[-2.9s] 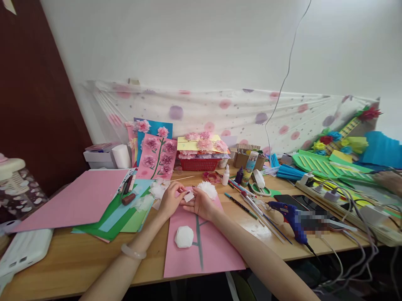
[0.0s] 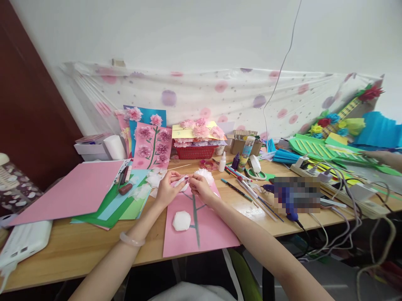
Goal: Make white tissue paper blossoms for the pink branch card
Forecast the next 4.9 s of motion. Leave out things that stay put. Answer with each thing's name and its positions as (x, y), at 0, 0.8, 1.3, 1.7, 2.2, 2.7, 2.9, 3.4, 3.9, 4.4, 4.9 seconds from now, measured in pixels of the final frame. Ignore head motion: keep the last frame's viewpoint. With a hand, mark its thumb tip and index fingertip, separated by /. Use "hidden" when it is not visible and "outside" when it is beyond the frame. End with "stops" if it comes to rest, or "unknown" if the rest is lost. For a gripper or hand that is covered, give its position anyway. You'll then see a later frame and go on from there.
thin white tissue layer: hidden (175, 174) (163, 174) hidden hidden hidden hidden hidden hidden hidden hidden
left hand: (184, 182)/(179, 178) (175, 174)/(173, 174) (163, 172)/(163, 170) (178, 182)/(182, 174) (179, 179)/(183, 176) (179, 182)/(184, 175) (180, 182)/(185, 176) (181, 179)/(185, 177) stops

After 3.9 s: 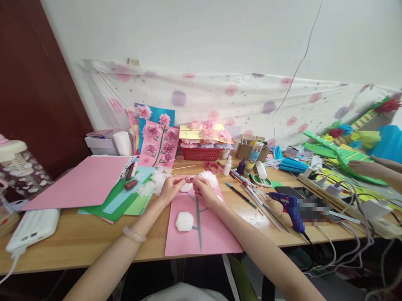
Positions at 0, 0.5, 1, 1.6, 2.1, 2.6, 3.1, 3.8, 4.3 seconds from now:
left hand: (186, 180)/(190, 178) (187, 180)/(191, 178) (186, 180)/(190, 179) (187, 180)/(191, 178) (187, 180)/(191, 179) (187, 181)/(191, 181) (188, 182)/(191, 180) (183, 176)/(181, 176) (186, 181)/(185, 175)

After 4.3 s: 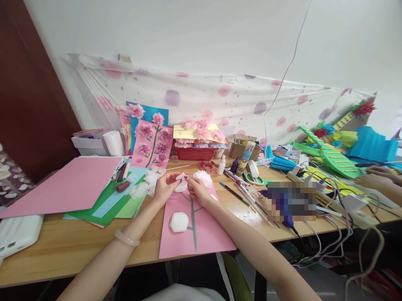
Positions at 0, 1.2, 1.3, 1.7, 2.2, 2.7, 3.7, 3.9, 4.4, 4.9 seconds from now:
left hand: (181, 181)/(180, 175) (182, 180)/(183, 179) (182, 180)/(183, 179) (184, 181)/(184, 180) (183, 181)/(184, 182) (171, 174)/(170, 171) (182, 178)/(183, 180) (182, 179)/(183, 179) (183, 177)/(183, 178) (174, 173)/(171, 173)
right hand: (185, 177)/(190, 184) (189, 173)/(192, 178) (189, 173)/(192, 177) (188, 175)/(188, 175) (186, 177)/(189, 180) (189, 175)/(195, 180) (189, 181)/(186, 182) (186, 181)/(188, 184) (185, 179)/(184, 180) (185, 180)/(184, 181)

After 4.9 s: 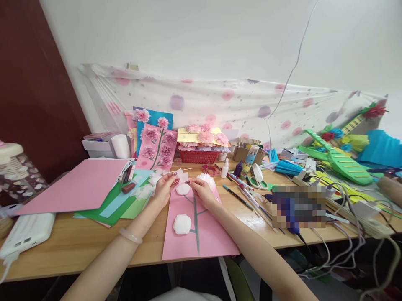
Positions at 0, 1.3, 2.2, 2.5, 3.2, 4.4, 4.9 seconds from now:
small stack of white tissue petals: (183, 176) (195, 187) (194, 187) (191, 185) (182, 185) (187, 181) (187, 183)
left hand: (177, 176)/(175, 175) (189, 188)/(192, 185) (188, 189)/(189, 188) (186, 185)/(185, 185) (180, 180)/(179, 181) (183, 182)/(187, 181) (182, 183)/(186, 182)
right hand: (189, 183)/(187, 184) (201, 173)/(193, 177) (194, 182)/(190, 179) (191, 189)/(189, 179) (192, 184)/(191, 182) (190, 185)/(195, 188) (189, 185)/(195, 188)

